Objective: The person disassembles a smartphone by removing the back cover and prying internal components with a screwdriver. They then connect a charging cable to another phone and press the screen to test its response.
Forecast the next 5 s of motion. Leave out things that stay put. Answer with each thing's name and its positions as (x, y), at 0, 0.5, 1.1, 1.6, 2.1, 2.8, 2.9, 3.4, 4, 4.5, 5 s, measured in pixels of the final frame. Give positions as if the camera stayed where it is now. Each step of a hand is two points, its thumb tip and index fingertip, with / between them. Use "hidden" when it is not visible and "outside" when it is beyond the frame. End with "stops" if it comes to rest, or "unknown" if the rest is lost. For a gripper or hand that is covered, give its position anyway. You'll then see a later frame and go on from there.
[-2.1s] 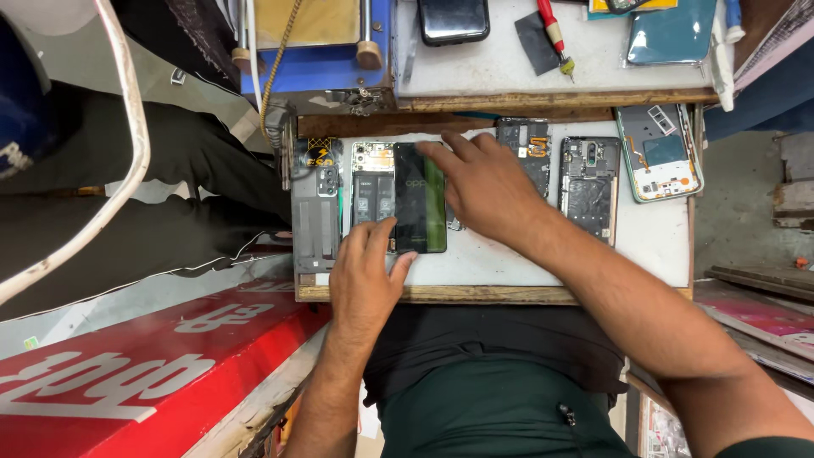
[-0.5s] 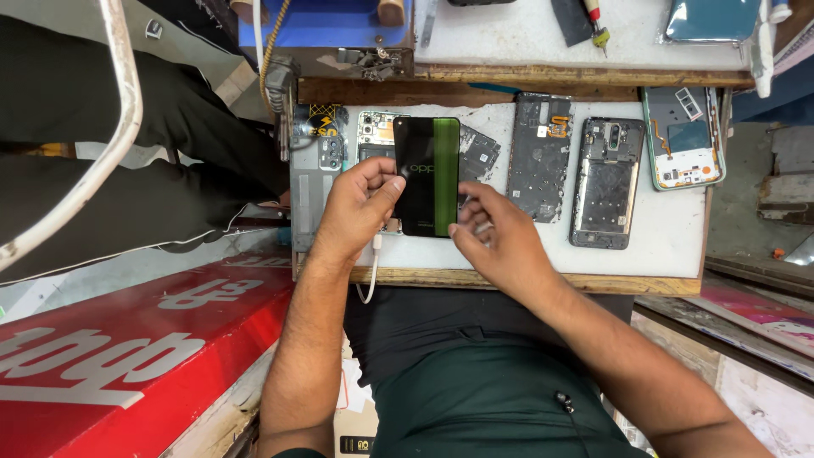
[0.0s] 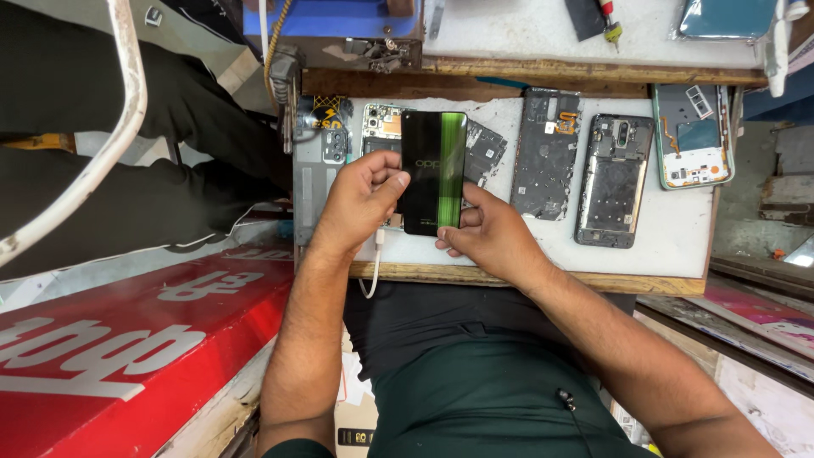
black phone display panel with green stripe: (432, 173) (438, 174) (438, 174) (441, 175) (438, 174) (434, 174) (435, 174) (439, 172) (441, 174) (444, 179) (428, 191)
left hand: (407, 177)/(412, 168) (397, 218)/(384, 212) (399, 224)/(382, 220) (402, 225)/(383, 219) (403, 226)/(384, 220) (402, 226)/(384, 222) (402, 226)/(385, 221) stops
right hand: (443, 231)/(441, 192) (444, 232)/(445, 203) (450, 243)/(445, 194) (453, 245)/(446, 203) (451, 242)/(447, 204) (439, 240)/(443, 206) (440, 238)/(444, 209) (445, 242)/(443, 207) (450, 242)/(448, 205) (453, 248)/(455, 216) (456, 242)/(454, 211)

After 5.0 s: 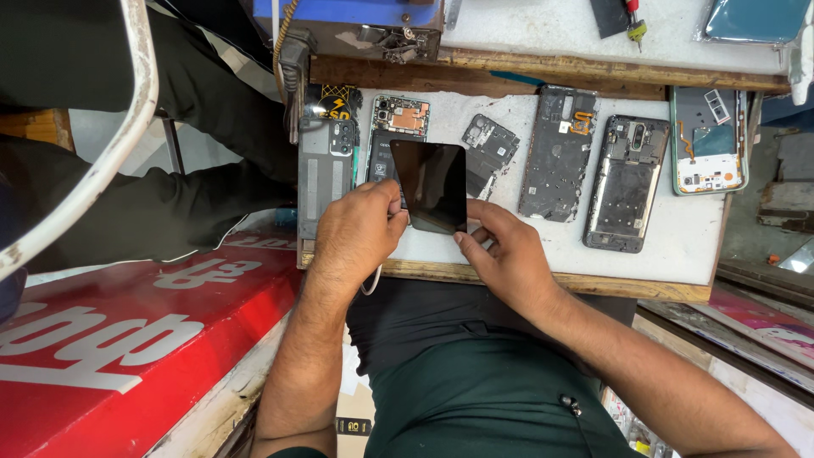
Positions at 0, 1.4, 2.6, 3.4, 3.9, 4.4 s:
black phone display panel with green stripe: (432, 184) (440, 168) (448, 165) stops
right hand: (459, 237)/(459, 206) (457, 233)/(459, 204) (460, 237)/(465, 194) (460, 223)/(464, 183) (448, 225)/(459, 189) (448, 228)/(457, 191)

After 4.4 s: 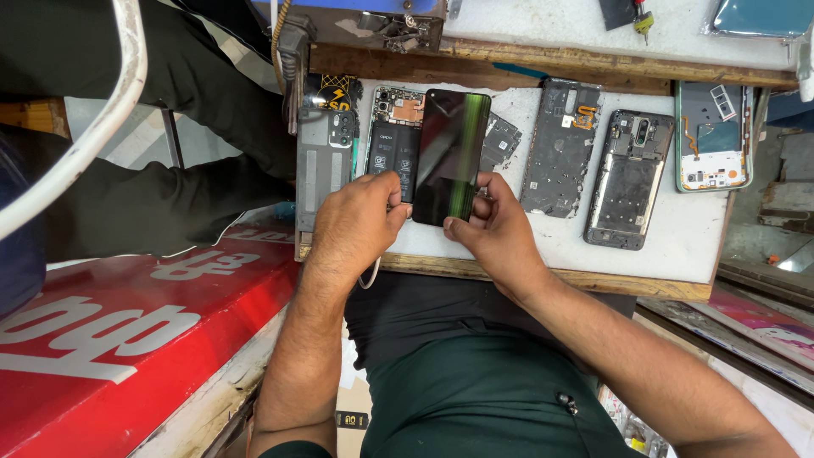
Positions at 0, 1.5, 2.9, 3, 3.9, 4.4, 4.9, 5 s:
black phone display panel with green stripe: (450, 158) (436, 270) (451, 199) (459, 170) stops
right hand: (448, 223)/(457, 185) (472, 260)/(461, 246) (468, 231)/(473, 226) (470, 223)/(468, 211) (475, 216)/(467, 204) stops

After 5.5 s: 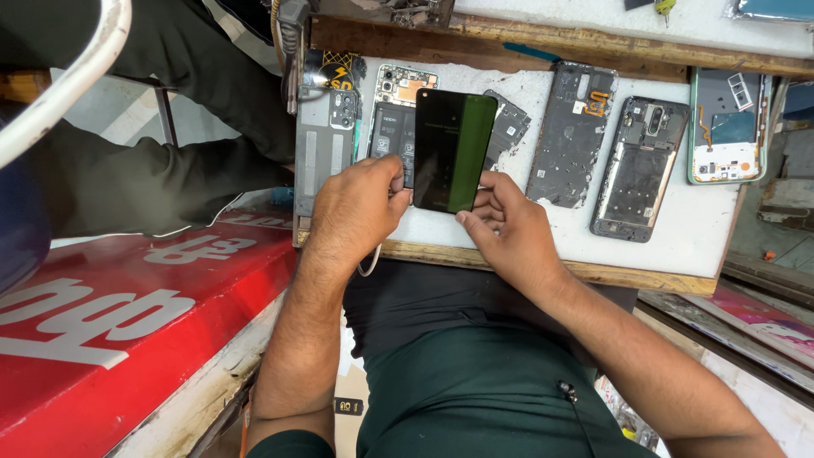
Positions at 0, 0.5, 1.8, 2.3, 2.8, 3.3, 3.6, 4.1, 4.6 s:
right hand: (462, 212)/(469, 179) (467, 218)/(467, 184) (460, 215)/(478, 157) (470, 211)/(467, 184) (470, 213)/(466, 186) (449, 213)/(461, 189) (447, 212)/(461, 186) (446, 209)/(462, 184) (440, 209)/(457, 176)

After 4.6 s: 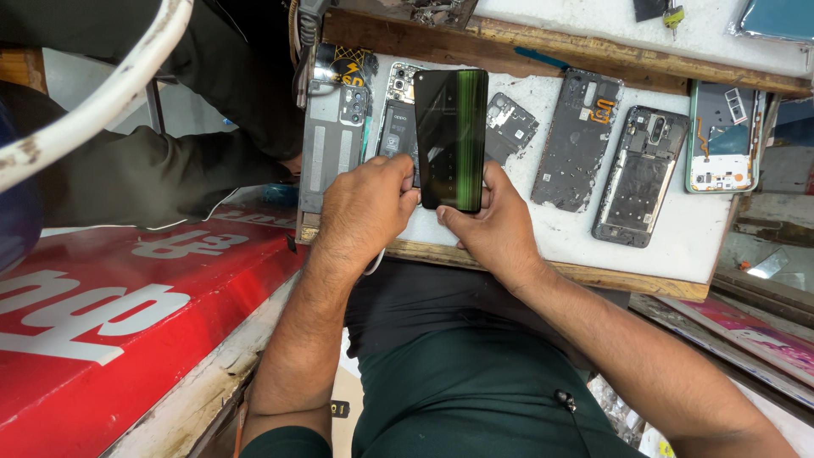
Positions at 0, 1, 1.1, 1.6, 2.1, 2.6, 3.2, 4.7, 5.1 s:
black phone display panel with green stripe: (450, 141) (461, 141) (461, 141) (477, 149) (476, 152) (468, 146) stops
right hand: (440, 210)/(457, 177) (436, 208)/(453, 173) (437, 208)/(452, 174) (468, 222)/(470, 187) (466, 225)/(472, 194) (469, 218)/(472, 186) (462, 219)/(471, 191) (457, 218)/(465, 183) (462, 223)/(469, 193)

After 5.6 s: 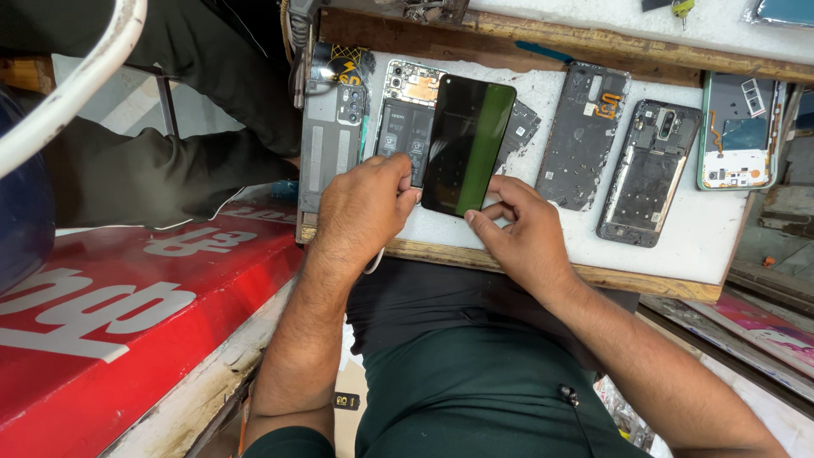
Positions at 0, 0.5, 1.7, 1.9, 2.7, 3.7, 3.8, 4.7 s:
black phone display panel with green stripe: (467, 146) (462, 145) (449, 139) (449, 139) (449, 139) (462, 160) (461, 165) (464, 147)
left hand: (419, 196)/(401, 186) (416, 197)/(398, 185) (404, 186)/(388, 177) (404, 186)/(388, 175) (402, 187)/(385, 177) (409, 189)/(393, 176) stops
right hand: (472, 215)/(473, 188) (474, 218)/(493, 159) (487, 143)/(488, 136) (495, 143)/(494, 136) (485, 200)/(488, 157) (524, 126)/(512, 99) (522, 144)/(519, 107) (487, 162)/(474, 143)

